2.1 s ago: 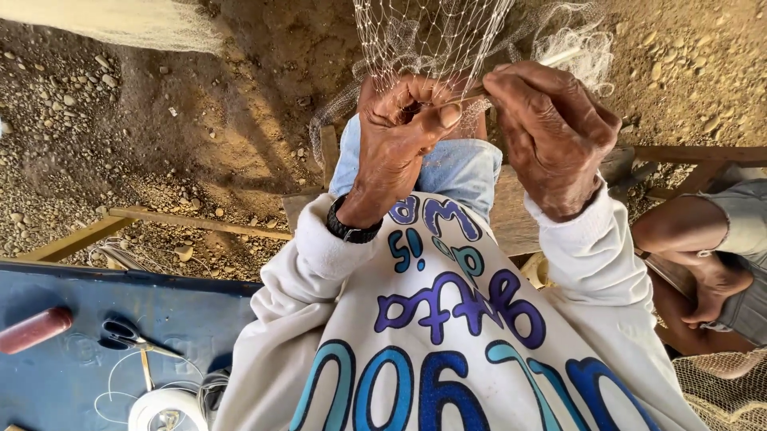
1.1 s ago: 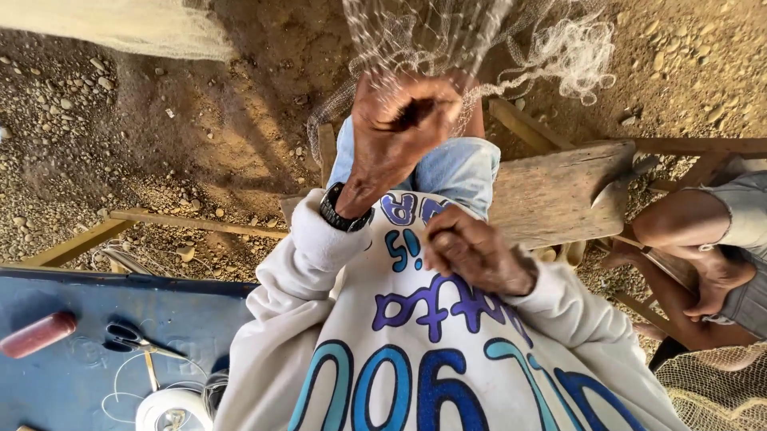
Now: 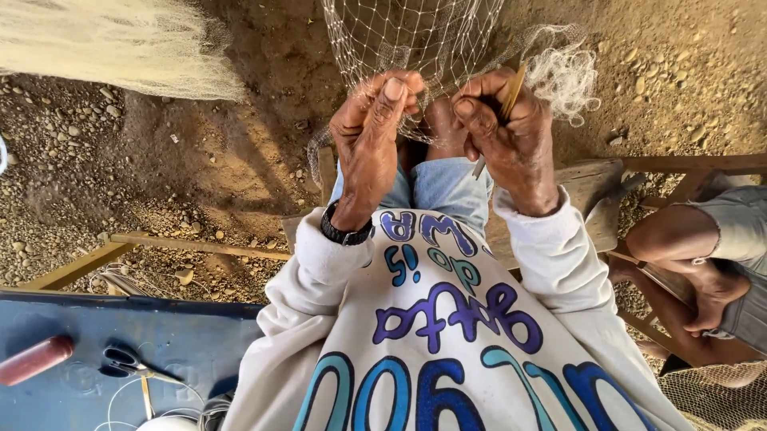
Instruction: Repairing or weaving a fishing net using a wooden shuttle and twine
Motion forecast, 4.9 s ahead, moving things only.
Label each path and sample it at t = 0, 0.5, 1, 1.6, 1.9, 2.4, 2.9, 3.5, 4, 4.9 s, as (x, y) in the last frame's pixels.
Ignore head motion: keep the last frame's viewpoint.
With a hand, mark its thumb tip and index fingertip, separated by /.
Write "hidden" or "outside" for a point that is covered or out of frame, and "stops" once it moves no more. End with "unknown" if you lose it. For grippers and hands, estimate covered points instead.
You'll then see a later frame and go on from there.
wooden netting shuttle: (503, 115) (490, 127) (447, 124) (484, 125) (498, 134) (492, 144) (565, 172) (580, 127) (437, 166) (440, 113)
white mesh fishing net: (413, 48) (402, 66) (409, 84) (437, 70) (436, 82) (432, 86) (381, 47) (365, 57) (390, 59) (410, 65)
left hand: (396, 92)/(411, 80) (363, 80)/(376, 70) (301, 164)/(305, 162) (431, 56)/(455, 50) (414, 53)/(430, 41) (412, 61)/(422, 73) (395, 69)/(414, 67) (368, 86)/(391, 81) (393, 97)/(415, 88) (421, 111)/(431, 100)
right hand: (463, 104)/(460, 102) (445, 124)/(444, 123) (408, 127)/(408, 123) (446, 106)/(444, 113) (460, 119)/(460, 120) (444, 138)/(452, 137) (571, 150)/(555, 129) (583, 124)/(582, 122) (432, 167)/(435, 159) (448, 115)/(450, 100)

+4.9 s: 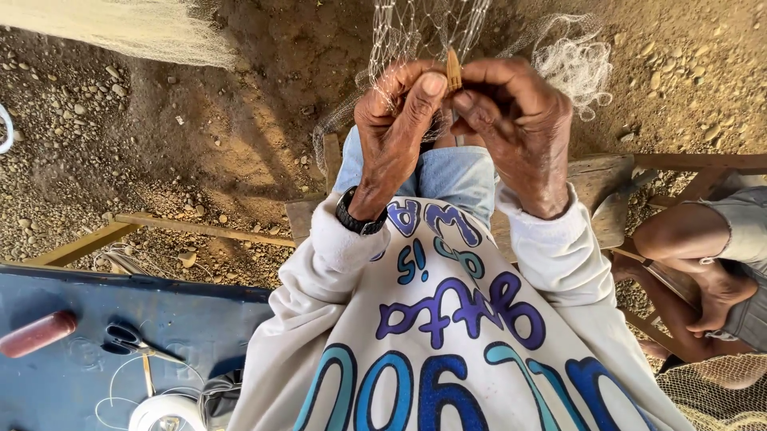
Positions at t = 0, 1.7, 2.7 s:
wooden netting shuttle: (454, 90) hidden (511, 111)
white mesh fishing net: (425, 36) (404, 32) (410, 38)
left hand: (435, 85)/(446, 75) (437, 96)/(440, 82) (423, 97)/(444, 81)
right hand: (462, 92)/(465, 76) (732, 260)/(739, 287) (511, 110)/(527, 89)

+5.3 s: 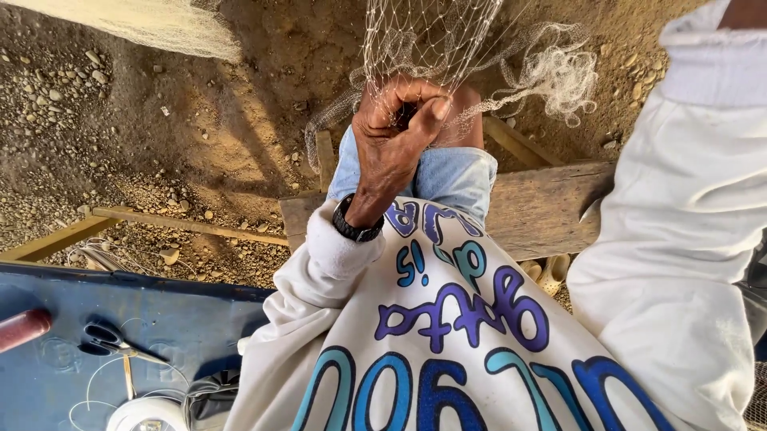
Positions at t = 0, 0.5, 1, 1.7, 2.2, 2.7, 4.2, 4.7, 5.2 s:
wooden netting shuttle: hidden (695, 198) (698, 312) hidden hidden hidden (481, 100) (615, 321) (694, 87)
white mesh fishing net: (425, 43) (410, 23) (446, 34) (448, 37) (452, 32) (423, 10) (452, 27) (458, 27) (405, 15)
left hand: (443, 102)/(443, 107) (419, 83)/(424, 79) (444, 118)/(435, 101) (464, 105)/(460, 103) (463, 102)/(461, 99) (436, 89)/(433, 83) (454, 89)/(466, 88) (475, 99)/(477, 84) (427, 74)/(433, 61)

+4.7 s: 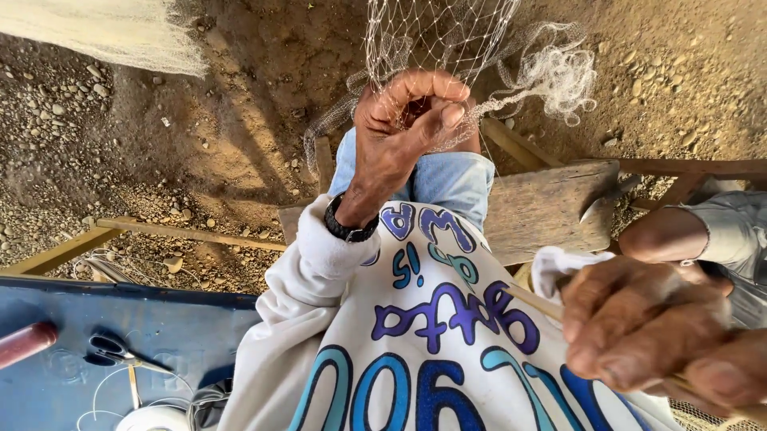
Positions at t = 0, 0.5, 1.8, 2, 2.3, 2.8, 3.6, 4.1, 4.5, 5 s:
wooden netting shuttle: (599, 335) (683, 90) (574, 16) (564, 18) (527, 20) (453, 76) (693, 80) (621, 142) (573, 184) (523, 228)
white mesh fishing net: (436, 38) (382, 29) (407, 27) (406, 30) (403, 31) (382, 34) (393, 37) (417, 58) (421, 61) (423, 68)
left hand: (457, 110)/(459, 94) (407, 87)/(412, 73) (409, 103)/(425, 84) (406, 100)/(420, 81) (407, 101)/(421, 85) (376, 120)/(384, 89) (370, 103)/(385, 93) (402, 118)/(417, 115) (405, 120)/(421, 116) (416, 122)/(427, 121)
right hand: (718, 380)/(611, 378) (747, 4)/(742, 8) (519, 18)/(509, 26) (528, 10)/(515, 20) (512, 2)/(516, 7) (440, 124)/(447, 135) outside (518, 254)/(502, 246) (537, 257)/(523, 226) (537, 243)/(519, 218)

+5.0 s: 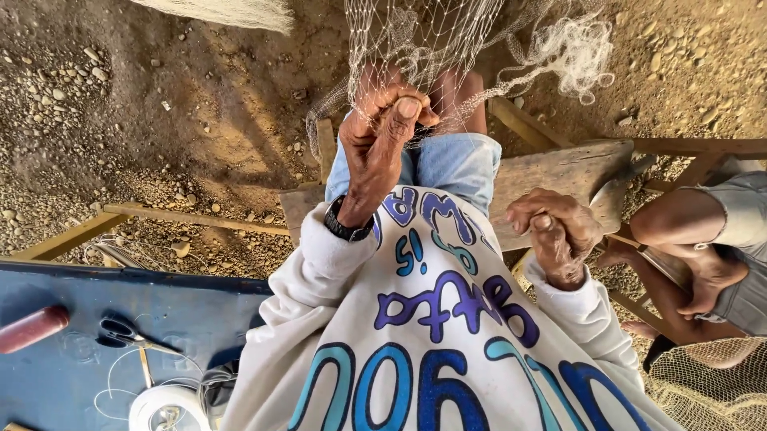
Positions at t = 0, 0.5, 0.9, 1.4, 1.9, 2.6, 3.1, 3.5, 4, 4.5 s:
wooden netting shuttle: (527, 215) (511, 222) (504, 216) (453, 239) (380, 230) (497, 103) (490, 99) (466, 78) (468, 155) (470, 204)
white mesh fishing net: (419, 46) (429, 46) (423, 53) (423, 57) (443, 60) (420, 36) (421, 41) (426, 39) (434, 38) (426, 55)
left hand: (412, 105)/(424, 105) (425, 105)/(435, 95) (444, 123)/(444, 99) (440, 128)/(443, 123) (437, 128)/(448, 127) (440, 121)/(434, 104) (440, 128)/(439, 113) (435, 122)/(439, 98) (444, 108)/(431, 86) (441, 137)/(444, 120)
right hand: (542, 232)/(524, 206) (517, 235)/(497, 214) (524, 219)/(491, 200) (454, 243)/(431, 218) (396, 242)/(365, 212) (503, 91)/(502, 92) (499, 80)/(484, 83) (440, 141)/(472, 105) (504, 285)/(491, 269) (480, 208)/(464, 205)

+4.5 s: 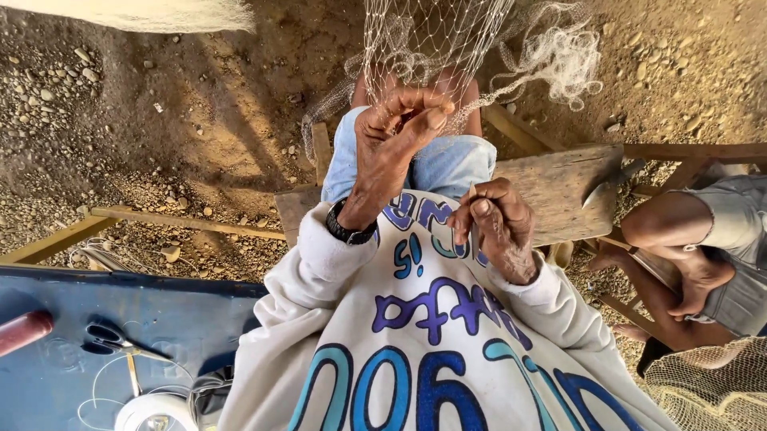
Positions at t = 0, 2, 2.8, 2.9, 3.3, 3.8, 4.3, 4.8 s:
wooden netting shuttle: (472, 198) (500, 197) (499, 141) (498, 133) (497, 95) (480, 56) (487, 91) (492, 120)
white mesh fishing net: (431, 46) (441, 54) (427, 41) (428, 43) (428, 48) (429, 37) (439, 37) (404, 31)
left hand: (446, 127)/(449, 111) (449, 121)/(460, 103) (385, 116)/(442, 122) (457, 121)/(446, 108) (459, 125)/(449, 122) (414, 101)/(446, 90) (461, 103)/(457, 83) (421, 82)/(436, 69)
right hand: (483, 201)/(465, 200) (494, 217)/(495, 187) (453, 199)/(420, 167) (563, 134)/(520, 96) (506, 84)/(502, 86) (454, 116)/(477, 123) (525, 199)/(531, 184) (500, 125)/(497, 123)

